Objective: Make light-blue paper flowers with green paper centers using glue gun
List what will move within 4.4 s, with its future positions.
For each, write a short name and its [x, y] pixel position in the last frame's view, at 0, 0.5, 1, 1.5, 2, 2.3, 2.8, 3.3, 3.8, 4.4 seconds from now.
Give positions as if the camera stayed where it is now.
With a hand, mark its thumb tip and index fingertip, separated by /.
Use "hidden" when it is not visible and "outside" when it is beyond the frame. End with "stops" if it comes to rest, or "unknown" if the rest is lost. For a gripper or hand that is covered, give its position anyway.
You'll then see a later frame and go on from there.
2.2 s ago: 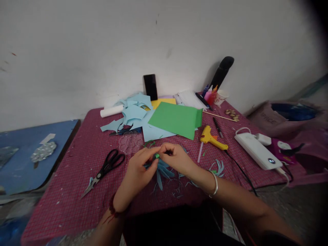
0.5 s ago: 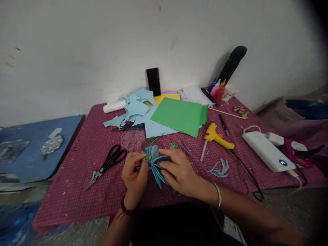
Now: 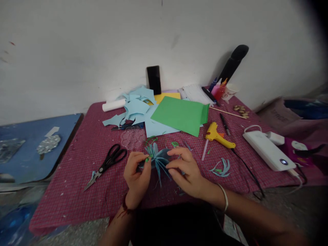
small green paper flower center: [148, 159] [151, 159] [150, 161] [155, 167] [159, 171] [160, 172] [162, 172] [161, 172] [161, 174] [157, 185]
left hand: [148, 159]/[149, 160] [148, 161]/[149, 160] [147, 163]/[149, 161] [150, 169]/[156, 166] [155, 174]/[159, 170] [156, 175]/[161, 171] [157, 176]/[163, 172] [157, 176]/[163, 172] [158, 177]/[163, 173] [152, 184]/[157, 185]
right hand: [171, 170]/[166, 169] [171, 163]/[166, 159] [166, 184]/[168, 174] [166, 175]/[169, 150] [171, 169]/[162, 162] [173, 172]/[165, 163] [174, 173]/[167, 165] [177, 170]/[168, 163] [174, 165]/[173, 162] [174, 166]/[169, 167]

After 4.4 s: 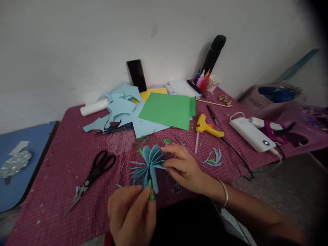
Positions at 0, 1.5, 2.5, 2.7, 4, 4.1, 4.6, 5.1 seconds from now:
light-blue paper flower: [150, 166] [154, 166] [152, 167] [154, 170] [157, 167] [158, 167] [158, 168] [156, 172]
small green paper flower center: [151, 191] [151, 162] [150, 155] [154, 157] [152, 164] stops
left hand: [146, 190]/[151, 191] [149, 160]/[155, 163] [150, 154]/[153, 158] [152, 157]/[155, 161] [150, 163]/[155, 167] stops
right hand: [168, 165]/[163, 167] [167, 163]/[162, 166] [166, 157]/[164, 158] [162, 160]/[159, 160] [160, 165]/[160, 167] [160, 165]/[160, 166] [160, 163]/[158, 165] [158, 162]/[158, 165]

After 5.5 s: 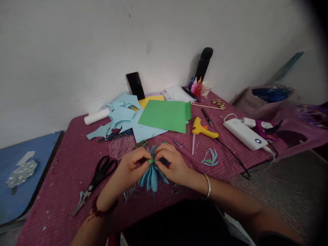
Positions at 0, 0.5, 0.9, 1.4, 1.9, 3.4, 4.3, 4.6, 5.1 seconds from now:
light-blue paper flower: [153, 171] [153, 170] [154, 169] [153, 167] [154, 165] [152, 165] stops
yellow hot glue gun: [200, 128] [200, 128] [200, 128] [199, 127] [203, 121] [175, 141] [173, 140] [175, 137] [174, 141]
left hand: [149, 160]/[152, 164] [150, 161]/[154, 164] [151, 162]/[156, 165] [146, 163]/[153, 164] [146, 163]/[155, 163] [147, 166]/[152, 166] [144, 163]/[150, 162] [144, 161]/[148, 162] [144, 162]/[145, 164]
right hand: [156, 160]/[156, 163] [156, 160]/[156, 163] [156, 161]/[156, 163] [205, 132]/[202, 122] [206, 127]/[203, 120] [178, 150]/[182, 157] [177, 146]/[185, 157] [178, 144]/[183, 153] [176, 149]/[177, 155]

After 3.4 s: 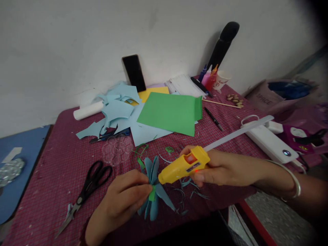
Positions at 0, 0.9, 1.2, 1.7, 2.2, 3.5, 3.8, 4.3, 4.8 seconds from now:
small green paper flower center: [152, 194] [149, 188] [145, 186] [144, 183] [146, 183] [141, 178] [144, 178] [148, 178] [148, 181]
yellow hot glue gun: [189, 163] [186, 162] [189, 156] [188, 163] [187, 165] [221, 143] [224, 145] stops
left hand: [148, 192]/[154, 192] [144, 186]/[151, 186] [144, 182]/[148, 187] [143, 183]/[144, 188] [144, 183]/[144, 189] [142, 178]/[141, 183] [143, 178]/[145, 182] [144, 178]/[146, 184] [142, 181]/[145, 186]
right hand: [193, 178]/[197, 185] [192, 171]/[202, 183] [194, 168]/[197, 176] [192, 176]/[189, 179] [190, 182]/[187, 177] [223, 149]/[221, 133] [196, 170]/[191, 156] [156, 181]/[157, 179] [154, 181]/[156, 183]

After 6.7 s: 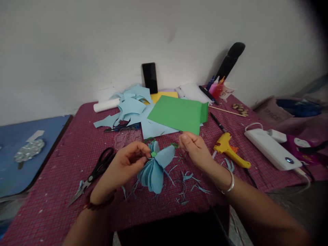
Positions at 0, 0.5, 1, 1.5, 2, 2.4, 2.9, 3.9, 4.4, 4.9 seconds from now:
light-blue paper flower: [155, 167] [149, 153] [146, 145] [150, 153] [148, 158] [148, 157] [147, 156] [148, 155] [150, 152] [149, 156]
small green paper flower center: [153, 154] [148, 146] [147, 137] [147, 143] [142, 146] [143, 148] [141, 148] [141, 146] [151, 141] [149, 146]
left hand: [148, 158]/[150, 155] [142, 152]/[144, 146] [143, 149]/[142, 139] [143, 155]/[144, 147] [155, 171]/[146, 171] [156, 168]/[147, 168] [156, 168]/[146, 170] [151, 167]/[147, 167] [138, 159]/[140, 160] [143, 164]/[141, 171]
right hand: [181, 135]/[184, 148] [180, 145]/[182, 151] [159, 162]/[155, 155] [165, 154]/[160, 150] [159, 161]/[156, 159] [159, 161]/[159, 162] [159, 161]/[160, 162] [160, 160]/[161, 162] [164, 158]/[164, 160] [165, 161]/[165, 162]

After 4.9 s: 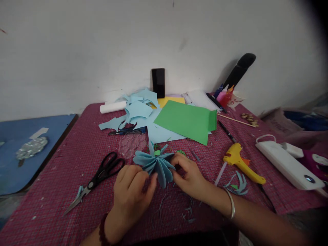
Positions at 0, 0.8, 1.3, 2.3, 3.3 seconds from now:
small green paper flower center: [157, 153] [156, 151] [157, 157] [161, 158] [153, 148]
left hand: [151, 172]/[149, 181] [151, 171]/[151, 161] [148, 165]/[150, 169] [147, 169]/[153, 167] [148, 166]/[148, 164]
right hand: [173, 170]/[173, 172] [170, 172]/[169, 174] [170, 174]/[169, 174] [184, 160]/[180, 162] [224, 176]/[219, 178]

